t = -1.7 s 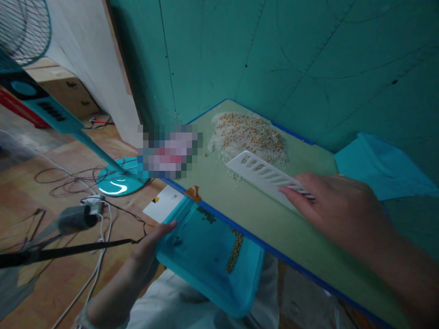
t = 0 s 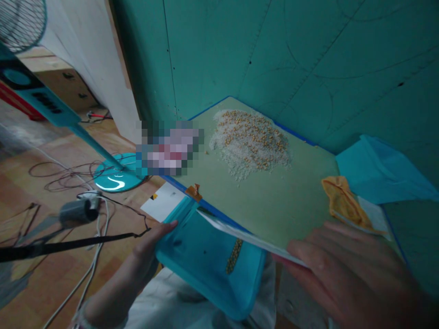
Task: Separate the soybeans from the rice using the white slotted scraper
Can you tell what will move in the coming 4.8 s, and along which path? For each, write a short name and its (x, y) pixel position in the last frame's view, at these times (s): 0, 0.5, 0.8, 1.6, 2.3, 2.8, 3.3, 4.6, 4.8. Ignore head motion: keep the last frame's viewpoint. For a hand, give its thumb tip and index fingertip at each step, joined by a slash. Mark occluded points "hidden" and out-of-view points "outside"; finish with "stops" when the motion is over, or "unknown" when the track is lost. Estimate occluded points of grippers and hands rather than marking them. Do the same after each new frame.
white slotted scraper: (247, 237) (233, 141) (230, 144) (236, 178) (264, 224) (291, 158) (281, 165) (285, 211) (283, 233)
shallow blue plastic tray: (211, 259) (203, 256) (196, 251) (198, 249) (214, 259) (212, 259) (212, 259) (236, 273) (246, 272)
left hand: (178, 224)/(183, 225) (172, 228)/(179, 224) (164, 226)/(171, 226) (165, 226)/(171, 226) (183, 228)/(188, 226) (184, 230)/(187, 228) (183, 229)/(188, 228) (203, 241)/(211, 233) (209, 240)/(218, 233)
right hand: (290, 254)/(292, 261) (250, 147)/(259, 144) (244, 148)/(253, 145) (258, 187)/(265, 185) (299, 242)/(317, 253) (304, 163)/(311, 160) (295, 171)/(303, 170) (311, 230)/(317, 230) (319, 254)/(322, 265)

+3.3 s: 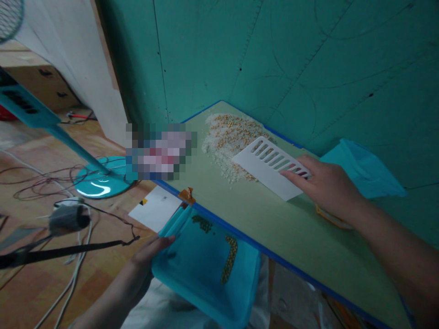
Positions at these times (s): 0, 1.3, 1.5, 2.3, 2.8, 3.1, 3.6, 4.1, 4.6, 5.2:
white slotted scraper: (272, 168) (276, 212) (275, 233) (290, 233) (289, 226) (289, 186) (270, 188) (270, 188) (269, 187) (267, 190)
shallow blue plastic tray: (206, 264) (230, 277) (240, 275) (241, 278) (239, 276) (236, 274) (229, 271) (227, 271) stops
left hand: (176, 235)/(181, 233) (197, 246)/(204, 237) (202, 244)/(212, 237) (206, 244)/(214, 240) (208, 244)/(216, 250) (205, 244)/(213, 244) (198, 243)/(207, 246) (194, 244)/(202, 247) (196, 243)/(199, 247) (197, 243)/(203, 248)
right hand: (285, 174)/(291, 172) (300, 229)/(305, 229) (308, 252)/(311, 262) (319, 256)/(328, 268) (319, 245)/(330, 258) (307, 199)/(311, 198) (288, 200)/(298, 201) (287, 199)/(298, 200) (287, 196)/(297, 197) (284, 200)/(295, 202)

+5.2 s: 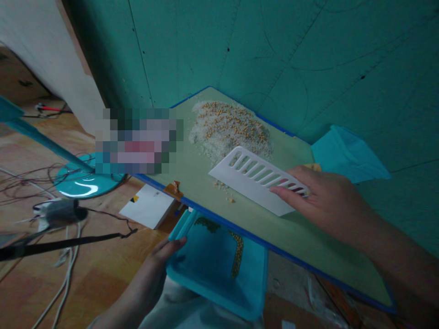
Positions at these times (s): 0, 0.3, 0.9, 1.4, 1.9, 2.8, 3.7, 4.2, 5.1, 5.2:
white slotted scraper: (257, 180) (256, 184) (256, 183) (252, 190) (253, 194) (260, 209) (260, 193) (252, 202) (253, 200) (251, 203)
shallow blue plastic tray: (217, 262) (218, 261) (218, 262) (218, 262) (217, 262) (218, 262) (219, 269) (201, 252) stops
left hand: (186, 238)/(194, 243) (186, 238)/(193, 242) (186, 238)/(194, 235) (187, 238)/(191, 243) (186, 237)/(194, 240) (186, 237)/(193, 239) (189, 252)/(192, 233) (172, 236)/(172, 236) (171, 233)/(176, 224) (172, 233)/(177, 223)
right hand: (275, 189)/(285, 190) (277, 193)/(287, 196) (276, 190)/(286, 193) (273, 201)/(283, 203) (276, 206)/(287, 212) (286, 225)/(294, 228) (281, 208)/(291, 211) (287, 211)/(279, 217) (285, 211)/(285, 218) (280, 212)/(283, 219)

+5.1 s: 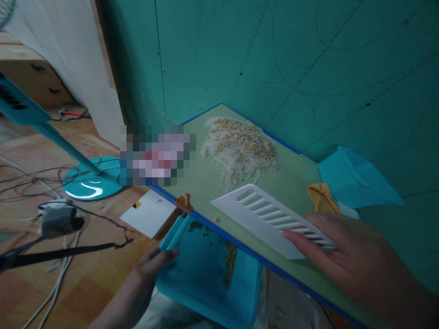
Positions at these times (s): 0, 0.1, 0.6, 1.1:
white slotted scraper: (269, 220) (267, 224) (260, 228) (255, 238)
right hand: (306, 237)/(301, 242) (300, 237)/(299, 243) (290, 246)/(290, 251) (286, 259)/(291, 265)

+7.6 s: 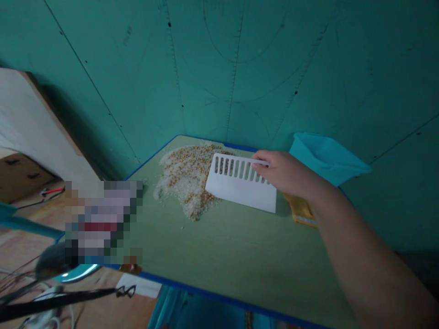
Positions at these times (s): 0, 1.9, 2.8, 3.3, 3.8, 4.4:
white slotted scraper: (242, 183) (239, 200) (236, 204) (233, 209) (228, 215) (226, 213)
right hand: (253, 166)/(251, 171) (249, 184)/(249, 184) (246, 186)/(245, 188) (243, 189)/(243, 191) (238, 195)/(239, 197) (238, 194)/(239, 196)

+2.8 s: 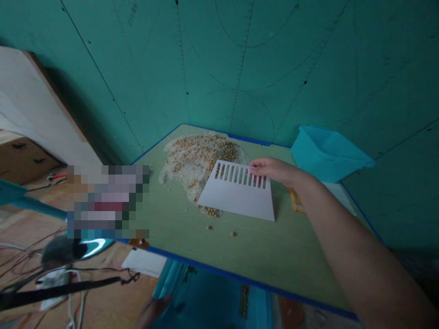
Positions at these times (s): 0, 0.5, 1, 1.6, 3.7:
white slotted scraper: (238, 191) (235, 195) (230, 201) (229, 199) (223, 212)
right hand: (249, 174)/(248, 175) (245, 177)/(245, 179) (241, 181)/(241, 184) (240, 181)/(241, 183) (233, 190)/(233, 192)

